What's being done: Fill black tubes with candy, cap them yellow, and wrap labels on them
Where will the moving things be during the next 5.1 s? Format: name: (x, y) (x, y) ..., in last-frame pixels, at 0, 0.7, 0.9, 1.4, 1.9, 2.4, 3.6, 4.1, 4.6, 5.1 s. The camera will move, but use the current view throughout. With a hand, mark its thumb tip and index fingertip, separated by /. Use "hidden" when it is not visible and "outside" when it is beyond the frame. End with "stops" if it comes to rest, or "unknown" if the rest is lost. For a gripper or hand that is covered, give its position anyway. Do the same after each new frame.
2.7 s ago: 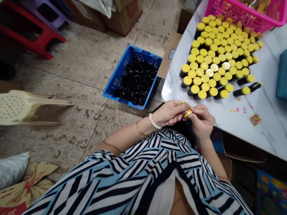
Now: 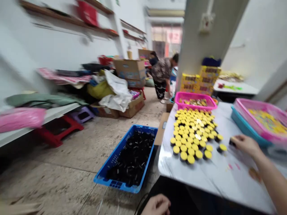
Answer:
uncapped black tube: (233, 142) (210, 126) (210, 126) hidden hidden hidden hidden hidden hidden hidden
yellow printed label sleeve: (255, 174) (255, 174) (256, 165) outside outside outside outside outside outside (182, 205)
black tube with yellow cap: (222, 149) (222, 149) (222, 149) (222, 149) (222, 149) (222, 149) (222, 149) (222, 149) (222, 149) (210, 174)
left hand: (169, 197)/(168, 202) (170, 199)/(169, 200) (181, 210)/(179, 210) outside outside outside/(165, 214) outside unknown
right hand: (234, 136)/(236, 136) (255, 163)/(258, 158) (255, 162)/(258, 163) (225, 214)/(228, 202) outside/(195, 209) outside/(183, 214) unknown

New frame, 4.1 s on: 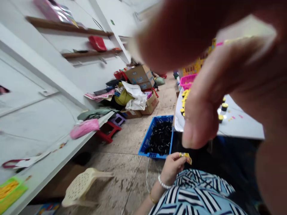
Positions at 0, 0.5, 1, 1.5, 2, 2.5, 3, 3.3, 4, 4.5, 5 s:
yellow printed label sleeve: (189, 157) (193, 160) (193, 137) (194, 134) (194, 134) (192, 130) (192, 133) (192, 137) (193, 126) (196, 132) (195, 128)
black tube with yellow cap: (220, 119) (220, 119) (215, 127) (202, 131) (201, 130) (201, 129) (199, 132) (197, 137) (197, 126) (198, 131) (199, 129)

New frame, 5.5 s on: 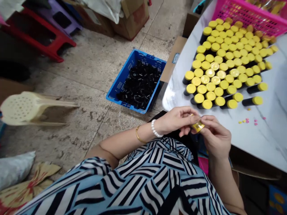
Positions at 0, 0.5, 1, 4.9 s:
yellow printed label sleeve: (195, 123) (244, 143) (240, 142) hidden
black tube with yellow cap: (197, 125) (245, 149) (242, 144) hidden
right hand: (199, 130)/(203, 124) (239, 155)/(237, 138) (254, 162)/(251, 140) outside

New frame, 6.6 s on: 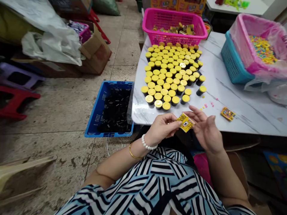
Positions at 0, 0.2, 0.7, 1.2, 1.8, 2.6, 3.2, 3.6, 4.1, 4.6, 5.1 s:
yellow printed label sleeve: (186, 122) (182, 128) (181, 134) (177, 122) (184, 116) (165, 124) (155, 126) (159, 123) (165, 116) (164, 117) (166, 125)
black tube with yellow cap: (185, 100) (185, 100) (185, 100) (185, 100) (185, 100) (185, 100) (185, 100) (187, 100) (177, 116) (173, 118) (168, 125)
left hand: (184, 122)/(177, 125) (182, 128)/(176, 131) (173, 139)/(181, 137) (174, 125)/(171, 126) (169, 121)/(171, 127) (161, 123)/(161, 121) (151, 122)/(152, 126) (158, 123)/(160, 121) (162, 115)/(163, 115) (161, 115)/(163, 116) (169, 133)/(170, 120)
right hand: (212, 113)/(190, 108) (196, 118)/(188, 119) (185, 131)/(181, 137) (177, 125)/(177, 126) (186, 115)/(187, 120) (166, 126)/(166, 125) (176, 115)/(176, 111) (185, 100)/(191, 98) (177, 118)/(178, 111) (174, 122)/(176, 115) (175, 130)/(173, 119)

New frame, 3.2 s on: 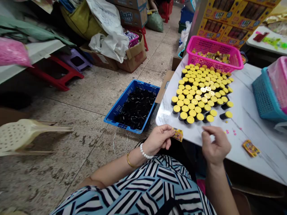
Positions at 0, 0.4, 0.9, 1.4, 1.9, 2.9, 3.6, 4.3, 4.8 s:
yellow printed label sleeve: (178, 134) (182, 133) (190, 128) (189, 129) (189, 138) (188, 136) (192, 129) hidden hidden
black tube with yellow cap: (209, 119) (212, 120) (201, 133) (198, 133) (192, 138) (190, 137) (192, 129) hidden hidden
small stack of printed labels: (251, 148) (251, 148) (251, 148) (251, 148) (251, 148) (251, 148) (251, 148) (251, 148) (245, 150)
left hand: (178, 130)/(174, 133) (183, 133)/(182, 132) (188, 128)/(187, 127) (187, 127)/(187, 128) (194, 146)/(194, 134) (190, 125)/(185, 136) (187, 124)/(188, 130) (186, 137)/(185, 141) (209, 146)/(204, 147)
right hand: (202, 132)/(202, 128) (211, 120)/(216, 119) (201, 135)/(203, 129) (199, 138)/(202, 132) (196, 145)/(199, 135) (192, 140)/(195, 135) (197, 135)/(196, 130) (268, 126)/(265, 128) (249, 149)/(254, 150)

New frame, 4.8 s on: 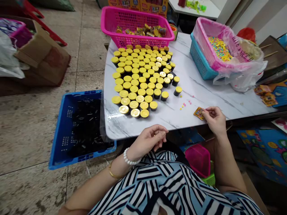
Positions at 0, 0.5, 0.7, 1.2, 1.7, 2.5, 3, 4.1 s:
small stack of printed labels: (200, 113) (171, 126) (171, 127) (168, 124) (172, 127) (173, 121) (178, 118) (188, 118)
left hand: (167, 132)/(167, 133) (173, 127)/(170, 120) (170, 126)/(169, 119) (163, 124)/(167, 120) (173, 122)/(168, 117) (173, 116)/(170, 116) (178, 122)/(173, 115) (179, 109)/(174, 114)
right hand: (202, 111)/(206, 110) (175, 120)/(173, 114) (182, 122)/(181, 118) (169, 128)/(170, 126) (174, 123)/(172, 121) (178, 121)/(178, 116) (180, 121)/(183, 117) (188, 121)/(189, 121)

